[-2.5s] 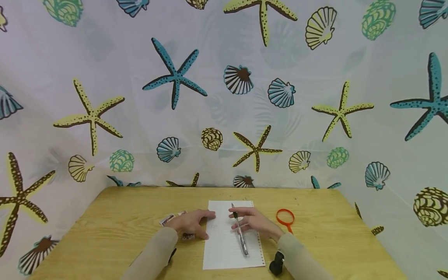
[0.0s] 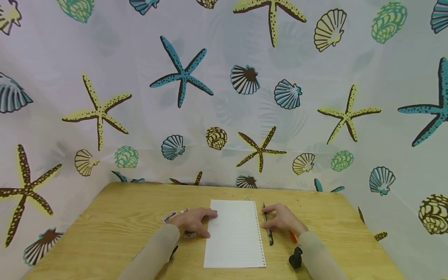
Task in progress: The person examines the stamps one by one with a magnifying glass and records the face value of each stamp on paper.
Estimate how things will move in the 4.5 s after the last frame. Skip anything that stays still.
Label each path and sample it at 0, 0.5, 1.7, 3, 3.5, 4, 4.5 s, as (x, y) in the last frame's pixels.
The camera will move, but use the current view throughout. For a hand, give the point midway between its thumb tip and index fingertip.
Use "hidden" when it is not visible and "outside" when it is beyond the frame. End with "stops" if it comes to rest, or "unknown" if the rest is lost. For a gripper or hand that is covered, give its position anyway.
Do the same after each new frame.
red magnifying glass: (290, 227) (290, 227) (290, 227) (290, 224) (290, 223) (287, 216) (268, 212)
right hand: (246, 210) (247, 212) (259, 210) (269, 222) (270, 221) (265, 215) (251, 211)

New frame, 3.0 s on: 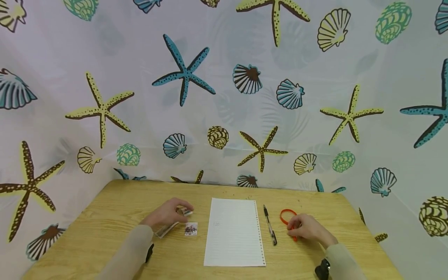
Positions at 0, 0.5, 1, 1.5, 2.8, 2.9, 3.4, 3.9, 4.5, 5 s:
red magnifying glass: (290, 223) (291, 223) (287, 216) (269, 212) (240, 217) (238, 217) (229, 217) (218, 218) (208, 217) (201, 217)
right hand: (269, 222) (271, 220) (266, 215) (252, 211) (229, 214) (228, 213) (220, 213) (210, 215) (202, 213) (196, 213)

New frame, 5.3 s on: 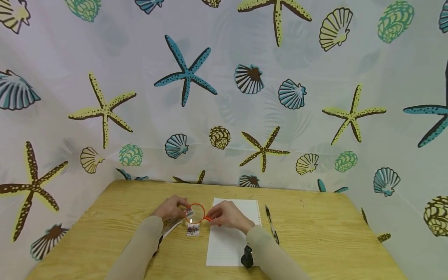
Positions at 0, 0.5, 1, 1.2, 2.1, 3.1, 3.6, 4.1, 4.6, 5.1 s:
red magnifying glass: (202, 217) (204, 219) (204, 217) (203, 218) (214, 215) (235, 214) (250, 209) (266, 212) (275, 214) (284, 216)
left hand: (181, 205) (182, 206) (181, 205) (182, 205) (182, 206) (184, 201) (194, 196) (207, 205) (211, 213) (210, 217)
right hand: (198, 212) (199, 214) (200, 212) (199, 213) (208, 210) (225, 213) (236, 210) (247, 213) (255, 214) (262, 215)

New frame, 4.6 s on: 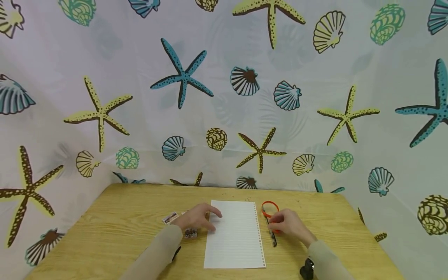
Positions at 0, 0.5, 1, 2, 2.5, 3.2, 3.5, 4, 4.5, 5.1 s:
red magnifying glass: (273, 215) (281, 217) (287, 219) stops
right hand: (252, 216) (260, 217) (265, 218) (266, 220) (267, 220) (267, 221) (267, 218) (256, 215) (250, 215) (249, 216)

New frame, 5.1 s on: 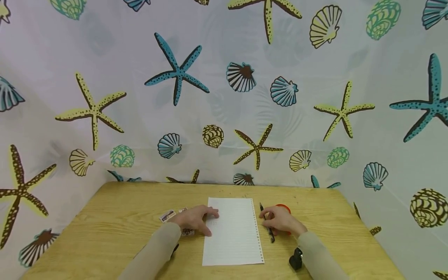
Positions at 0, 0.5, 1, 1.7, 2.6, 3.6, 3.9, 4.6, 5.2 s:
black and clear pen: (267, 222) (269, 222) (264, 223) (258, 220) (258, 213) (247, 209) (244, 208) (239, 209) (240, 210)
right hand: (245, 212) (247, 211) (245, 210) (239, 207) (233, 206) (218, 207) (217, 209) stops

